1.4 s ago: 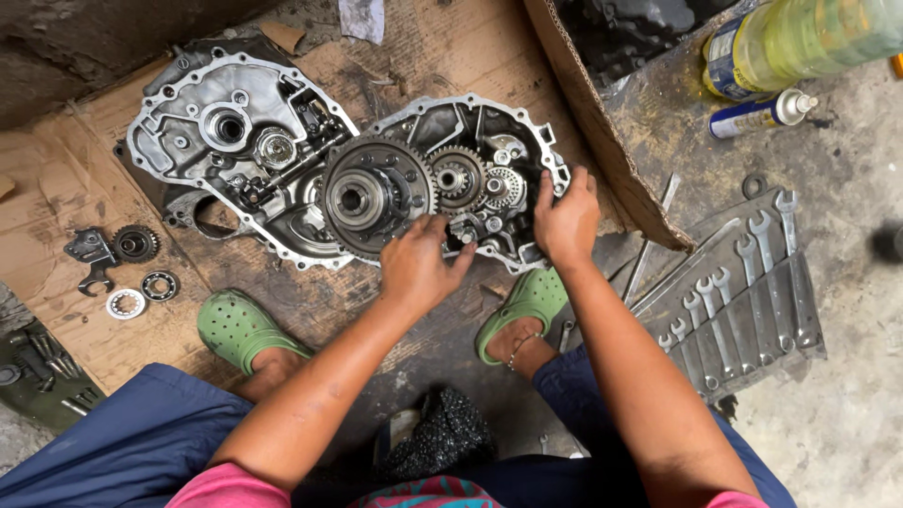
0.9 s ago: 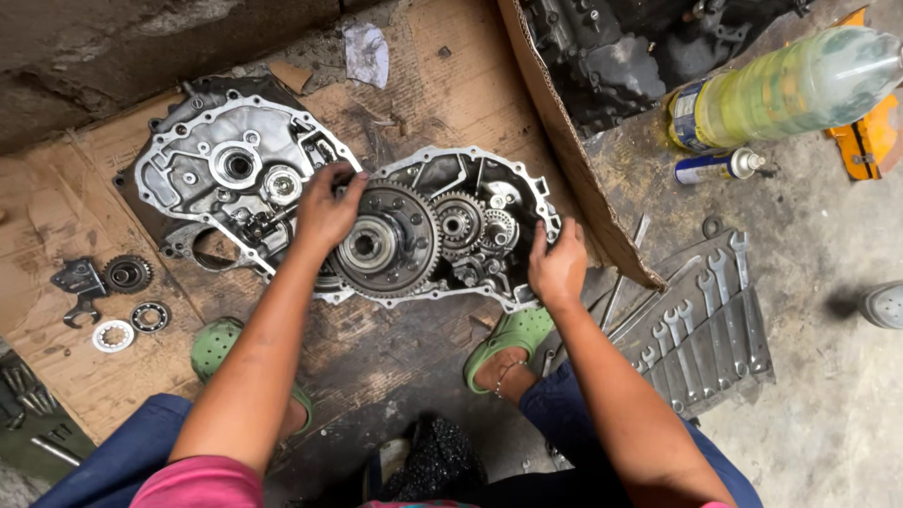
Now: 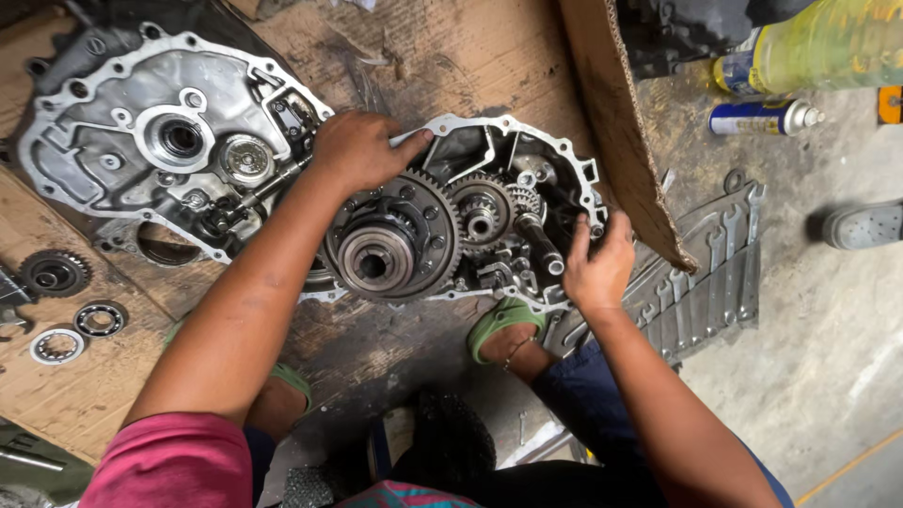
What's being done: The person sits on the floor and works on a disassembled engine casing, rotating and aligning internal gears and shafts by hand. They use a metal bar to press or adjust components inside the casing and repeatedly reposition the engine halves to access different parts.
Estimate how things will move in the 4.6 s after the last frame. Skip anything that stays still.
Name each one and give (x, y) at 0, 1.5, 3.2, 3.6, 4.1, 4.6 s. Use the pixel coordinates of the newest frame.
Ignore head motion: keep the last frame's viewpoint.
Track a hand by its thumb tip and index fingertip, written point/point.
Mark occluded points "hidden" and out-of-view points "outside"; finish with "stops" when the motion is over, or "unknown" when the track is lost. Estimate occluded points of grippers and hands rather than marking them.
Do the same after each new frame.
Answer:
engine casing half with gears and shafts: (463, 212) (498, 238) (513, 113) (512, 137) (526, 215) (500, 278)
left hand: (428, 139)/(396, 144) (406, 197)/(397, 216) (513, 5)/(393, 12) (538, 34)/(425, 7) (573, 170)/(476, 124) (511, 296)/(441, 220)
right hand: (583, 219)/(601, 216) (587, 176)/(600, 161) unknown

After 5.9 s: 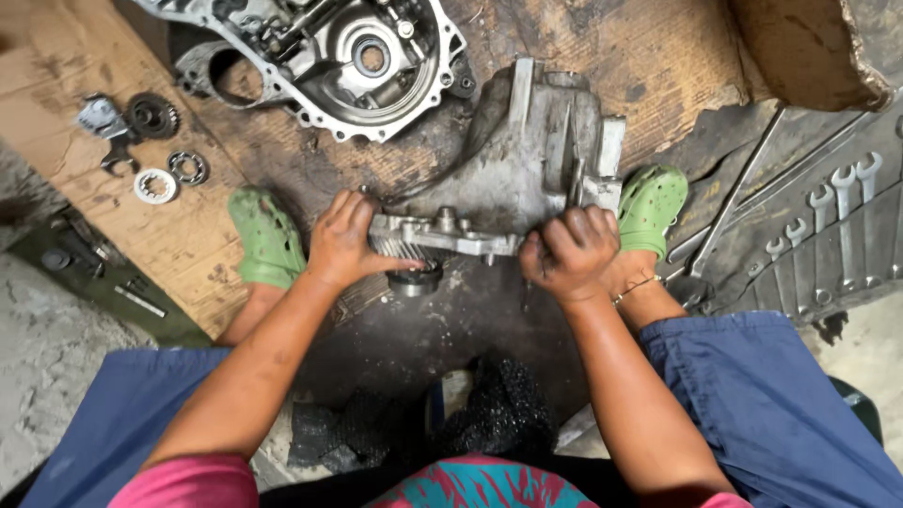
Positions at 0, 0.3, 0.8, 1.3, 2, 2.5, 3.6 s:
engine casing half with gears and shafts: (501, 190) (496, 178) (501, 172) (503, 187) (497, 174) (491, 151) (510, 123)
left hand: (415, 266)/(371, 209) (417, 250)/(365, 186) (418, 241)/(361, 177) (434, 266)/(385, 205) (348, 161)/(357, 175) (280, 110)/(330, 128) (313, 113)/(357, 103)
right hand: (533, 232)/(550, 240) (594, 197)/(596, 204) (653, 174)/(632, 166) (698, 223)/(657, 202) (692, 173)/(650, 166) (654, 156)/(630, 148) (703, 69)/(664, 109)

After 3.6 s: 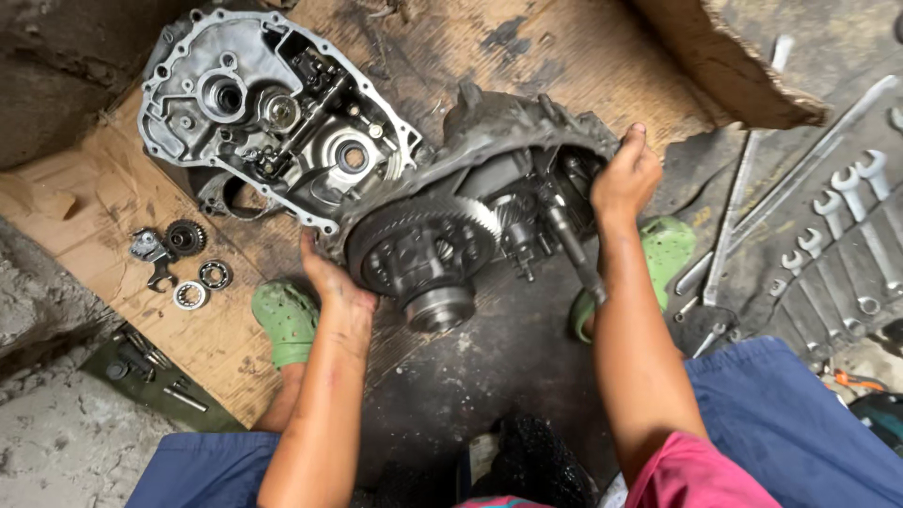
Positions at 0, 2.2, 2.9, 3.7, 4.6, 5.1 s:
engine casing half with gears and shafts: (477, 198) (473, 17) (444, 65) (443, 101) (431, 91) (433, 100)
left hand: (304, 223)/(345, 205) outside (255, 50)/(292, 50) (245, 150)/(276, 141) (282, 139)/(313, 126) (275, 146)/(308, 132)
right hand: (641, 121)/(621, 158) outside (507, 20)/(525, 81) (518, 75)/(554, 117) (544, 151)/(552, 138) (529, 160)/(544, 151)

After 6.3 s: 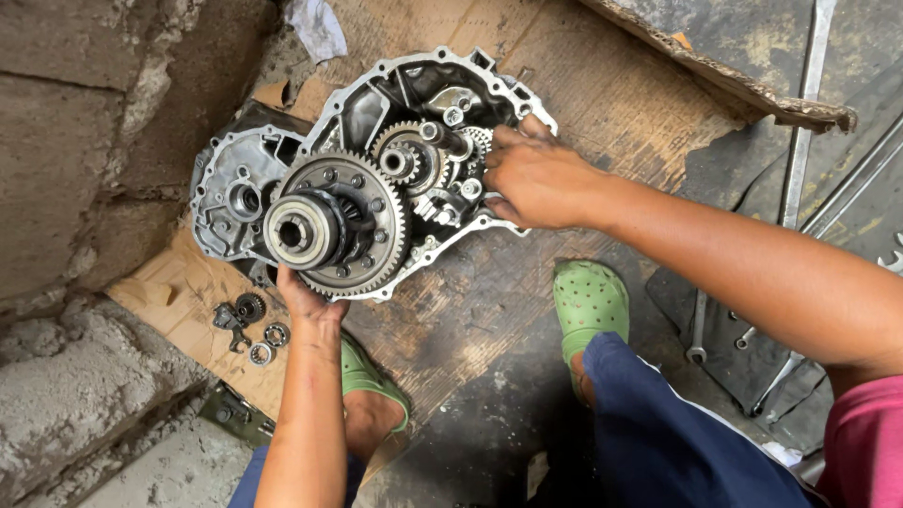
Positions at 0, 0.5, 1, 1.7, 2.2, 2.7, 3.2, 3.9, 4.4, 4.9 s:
engine casing half with gears and shafts: (406, 172) (399, 174) (414, 173) (406, 179) (406, 180) (458, 157) (423, 172) (413, 182) stops
long metal pipe bar with wrench end: hidden (551, 14) (563, 42) (585, 30) (598, 38) (602, 54) (563, 43) (539, 52) (524, 60) (517, 66)
left hand: (285, 241)/(316, 220) (283, 239)/(316, 221) (283, 242)/(315, 222) (276, 248)/(310, 224) (248, 260)/(268, 251) (428, 152)/(414, 137) (314, 198)/(292, 191) (305, 205)/(291, 198) (307, 201)/(293, 200) (309, 198)/(295, 198)
right hand: (498, 211)/(512, 197) (496, 201)/(512, 179) (561, 37)/(544, 29) outside/(576, 7) outside/(586, 35) outside (557, 19)/(542, 17) (525, 38)/(522, 24) (532, 47)/(540, 10) (528, 48)/(540, 17)

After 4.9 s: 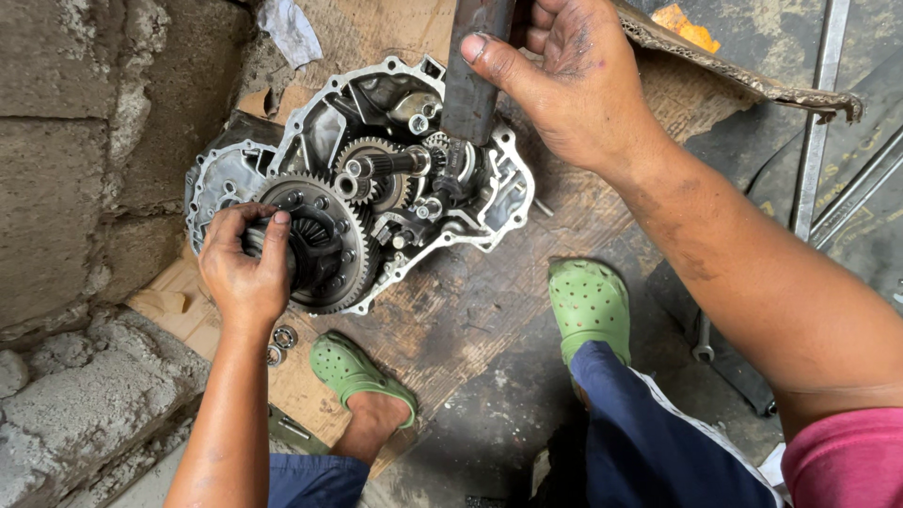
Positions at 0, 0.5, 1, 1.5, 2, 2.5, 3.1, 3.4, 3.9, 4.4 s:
engine casing half with gears and shafts: (388, 186) (390, 185) (390, 182) (385, 186) (390, 206) (374, 184) (379, 204) (371, 204) (381, 197) (375, 193)
left hand: (281, 217)/(269, 216) (282, 216)/(269, 216) (284, 210)/(269, 211) (279, 218)/(268, 220) (277, 254)/(271, 244) (279, 260)/(272, 240) (256, 261)/(256, 249) (245, 261)/(250, 250) (255, 254)/(254, 239) (274, 248)/(267, 234)
right hand: (470, 52)/(481, 16) outside (671, 118)/(684, 140) (590, 152)/(592, 146) (513, 161)/(514, 136) (483, 169)/(478, 160) (433, 200)/(445, 193) (419, 196)/(435, 194) (475, 192)/(470, 188) (457, 188)/(458, 170)

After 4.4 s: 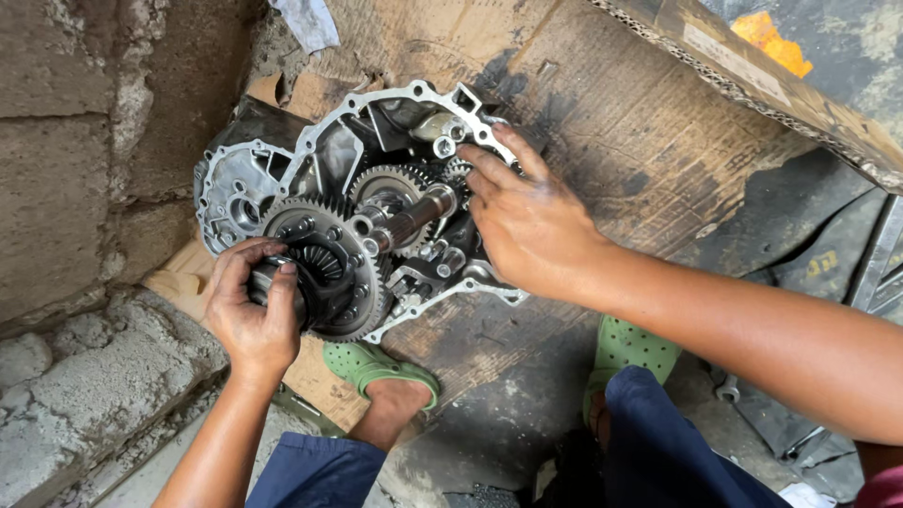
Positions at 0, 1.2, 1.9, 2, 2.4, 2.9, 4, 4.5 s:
engine casing half with gears and shafts: (392, 214) (406, 219) (435, 214) (428, 211) stops
left hand: (283, 270)/(277, 254) (266, 294)/(268, 268) (271, 291)/(263, 279) (341, 315)/(335, 301) (436, 300)/(423, 266) (367, 255)/(334, 226) (380, 277)/(351, 269) (442, 291)/(431, 243)
right hand: (483, 217)/(485, 192) (522, 203)/(510, 149) (486, 210)/(489, 140) (485, 206)/(487, 137) (491, 194)/(491, 130) (496, 187)/(496, 127) (504, 190)/(499, 132) (508, 190)/(504, 131)

